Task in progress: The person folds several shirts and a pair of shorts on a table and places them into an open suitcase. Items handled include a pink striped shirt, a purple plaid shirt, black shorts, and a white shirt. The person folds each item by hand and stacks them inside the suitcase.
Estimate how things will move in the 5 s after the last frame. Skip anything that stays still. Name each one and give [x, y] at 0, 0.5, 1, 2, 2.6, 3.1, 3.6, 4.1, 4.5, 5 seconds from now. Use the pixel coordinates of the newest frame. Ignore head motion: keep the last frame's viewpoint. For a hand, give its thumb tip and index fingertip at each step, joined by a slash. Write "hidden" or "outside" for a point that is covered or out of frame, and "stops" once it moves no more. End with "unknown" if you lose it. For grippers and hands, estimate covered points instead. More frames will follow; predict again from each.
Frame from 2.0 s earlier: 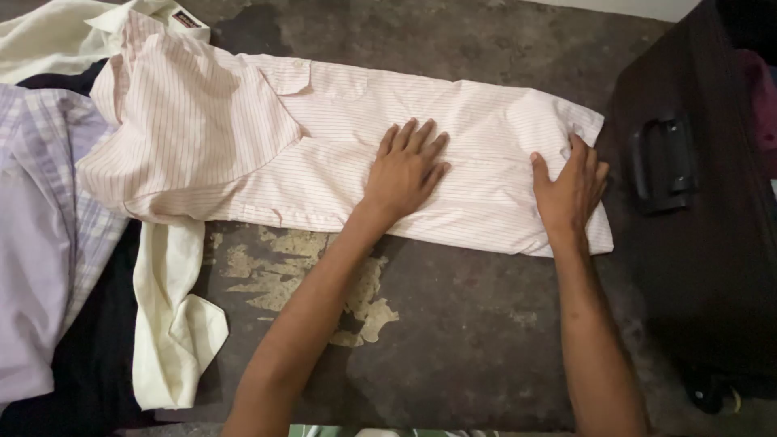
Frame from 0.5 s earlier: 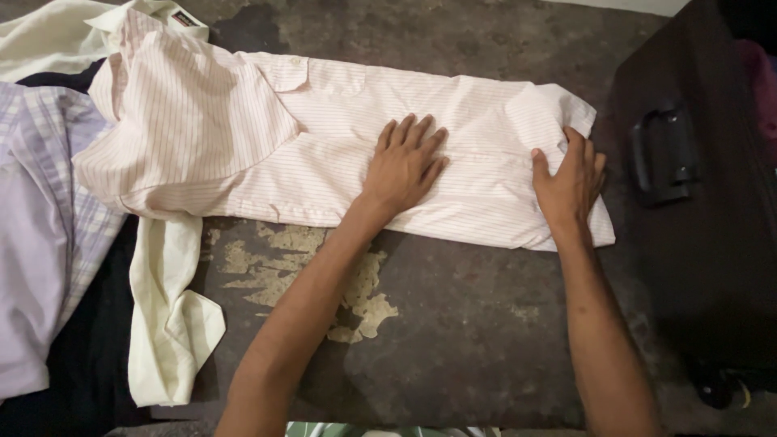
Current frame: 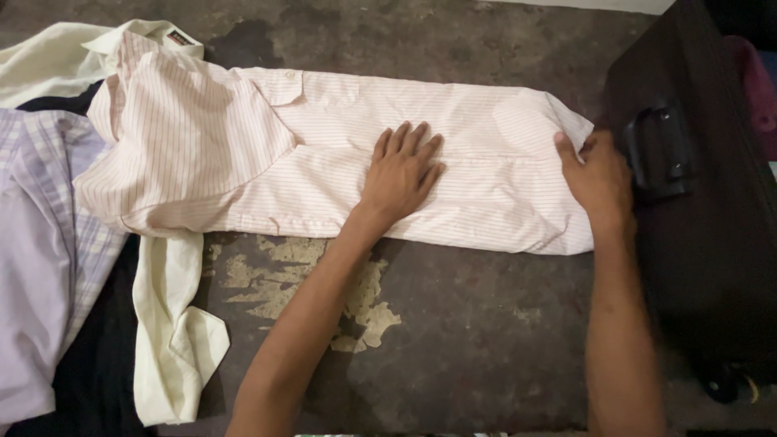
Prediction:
pink striped shirt: [340, 155] [342, 155] [343, 154] [303, 150] [301, 149] [295, 148] [293, 146] [304, 149] [412, 176] [365, 169]
left hand: [440, 165]/[436, 135] [442, 166]/[437, 136] [442, 166]/[438, 137] [407, 137]/[411, 100] [431, 158]/[431, 142] [433, 136]/[427, 142] [412, 155]/[397, 144] [425, 162]/[414, 149] [522, 189]/[511, 184] [464, 123]/[474, 130]
right hand: [557, 140]/[588, 145] [566, 145]/[554, 143] [552, 148]/[602, 101] [442, 177]/[457, 138] [478, 151]/[485, 125] [437, 138]/[441, 126] [451, 137]/[479, 98] [501, 155]/[517, 127] [590, 133]/[618, 74] [505, 124]/[524, 85]

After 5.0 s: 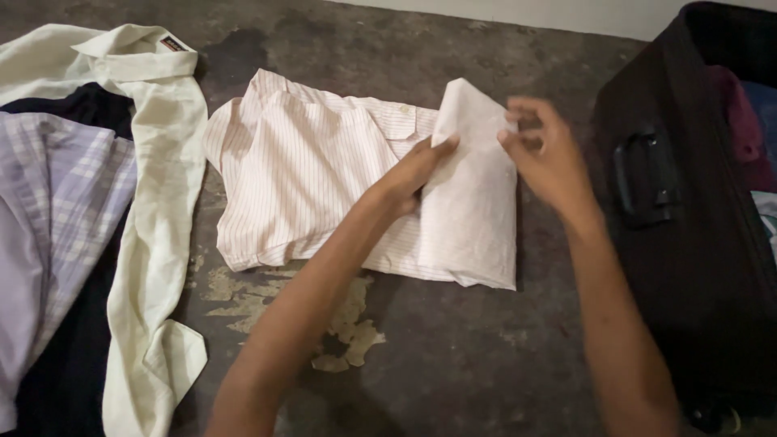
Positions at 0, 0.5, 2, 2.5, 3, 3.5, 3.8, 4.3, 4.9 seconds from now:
pink striped shirt: [358, 180] [357, 182] [357, 153] [367, 169] [411, 180] [400, 185] [403, 183] [406, 198] [402, 203]
left hand: [458, 136]/[467, 142] [430, 169]/[412, 114] [302, 103]/[298, 59] [356, 124]/[360, 98] [376, 172]/[344, 171] [404, 146]/[388, 103] [396, 148]/[374, 109] [373, 156]/[356, 123] [343, 160]/[336, 128]
right hand: [498, 138]/[517, 100] [503, 187]/[516, 162] [305, 182]/[328, 129] [318, 203]/[336, 148] [476, 143]/[491, 89] [404, 171]/[437, 127] [419, 183]/[452, 137] [444, 187]/[475, 144] [451, 176]/[472, 127]

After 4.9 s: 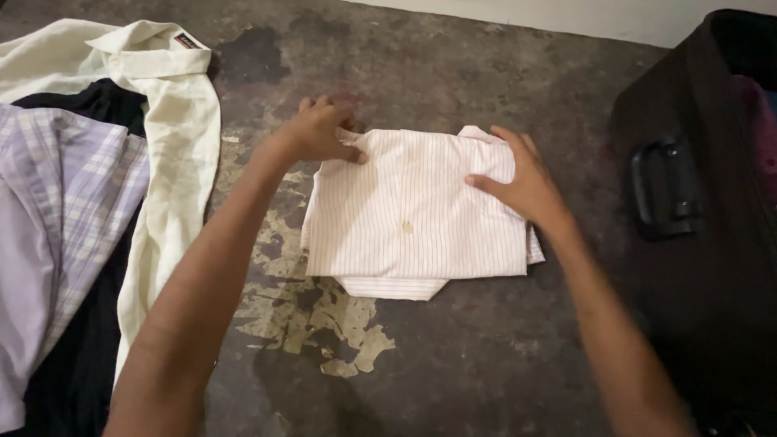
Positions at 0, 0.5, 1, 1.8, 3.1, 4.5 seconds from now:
pink striped shirt: [419, 209] [425, 218] [471, 50] [439, 156] stops
left hand: [361, 163]/[355, 131] [359, 176]/[360, 144] [356, 65]/[364, 35] [405, 170]/[417, 152] [441, 77]/[442, 83] [446, 82]/[449, 54]
right hand: [470, 183]/[493, 134] [495, 201]/[486, 180] [560, 110]/[563, 72] [447, 172]/[463, 126] [441, 153]/[453, 116] [428, 187]/[434, 146]

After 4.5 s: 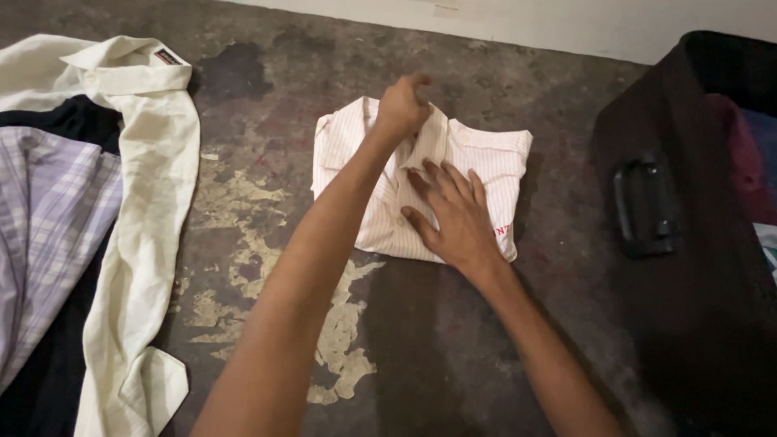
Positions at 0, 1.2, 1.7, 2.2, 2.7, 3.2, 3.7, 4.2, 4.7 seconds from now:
pink striped shirt: [420, 182] [420, 188] [422, 201] [500, 174] outside outside outside outside outside
left hand: [426, 102]/[428, 75] [353, 153]/[319, 158] [379, 171]/[372, 161] [417, 132]/[410, 91] outside outside [761, 126]/outside [736, 165]/[769, 138] [753, 162]/[767, 150]
right hand: [406, 211]/[412, 170] [486, 176]/[529, 152] [487, 192]/[493, 174] [576, 150]/[611, 115] outside outside outside [769, 223]/outside [775, 229]/outside

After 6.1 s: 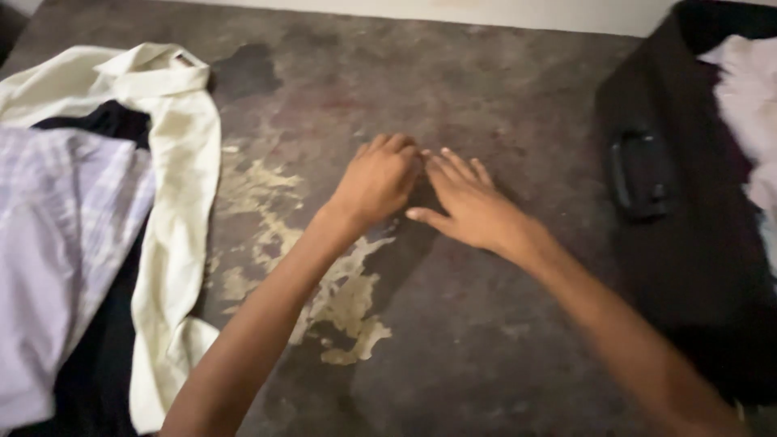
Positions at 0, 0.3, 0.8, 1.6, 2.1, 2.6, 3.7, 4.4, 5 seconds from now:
purple plaid shorts: [55, 249] [55, 249] outside [216, 184] [424, 186] [446, 198] [412, 162] [403, 172] [400, 170]
left hand: [411, 173]/[414, 159] [285, 174]/[281, 152] [117, 201]/[101, 190] [396, 121]/[398, 94] [420, 204]/[420, 168] [429, 222]/[419, 199] unknown
right hand: [413, 216]/[429, 158] [314, 214]/[323, 164] [301, 221]/[307, 179] [342, 194]/[347, 170] [490, 150]/[517, 127] [540, 173]/[555, 135] [524, 94]/[537, 51] [441, 173]/[455, 141] [441, 175]/[454, 141]

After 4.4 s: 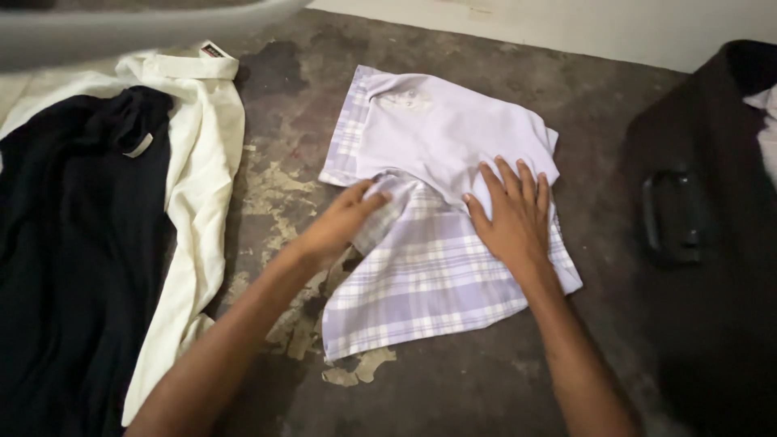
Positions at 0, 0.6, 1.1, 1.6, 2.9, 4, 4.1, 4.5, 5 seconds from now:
purple plaid shorts: [443, 212] [431, 212] [424, 225] [444, 157] [431, 216] [424, 183] stops
left hand: [391, 196]/[384, 186] [316, 145]/[307, 124] [373, 100]/[366, 76] [396, 29]/[386, 5] [480, 249]/[479, 191] [418, 237]/[428, 214] [429, 245]/[423, 217] [464, 190]/[464, 153] [400, 144]/[386, 101]
right hand: [467, 199]/[485, 166] [467, 200]/[483, 166] [506, 153]/[520, 127] [547, 103]/[562, 87] [558, 202]/[541, 186] [537, 248]/[540, 226] [538, 248]/[545, 225] [468, 188]/[472, 153] [460, 186]/[475, 150]

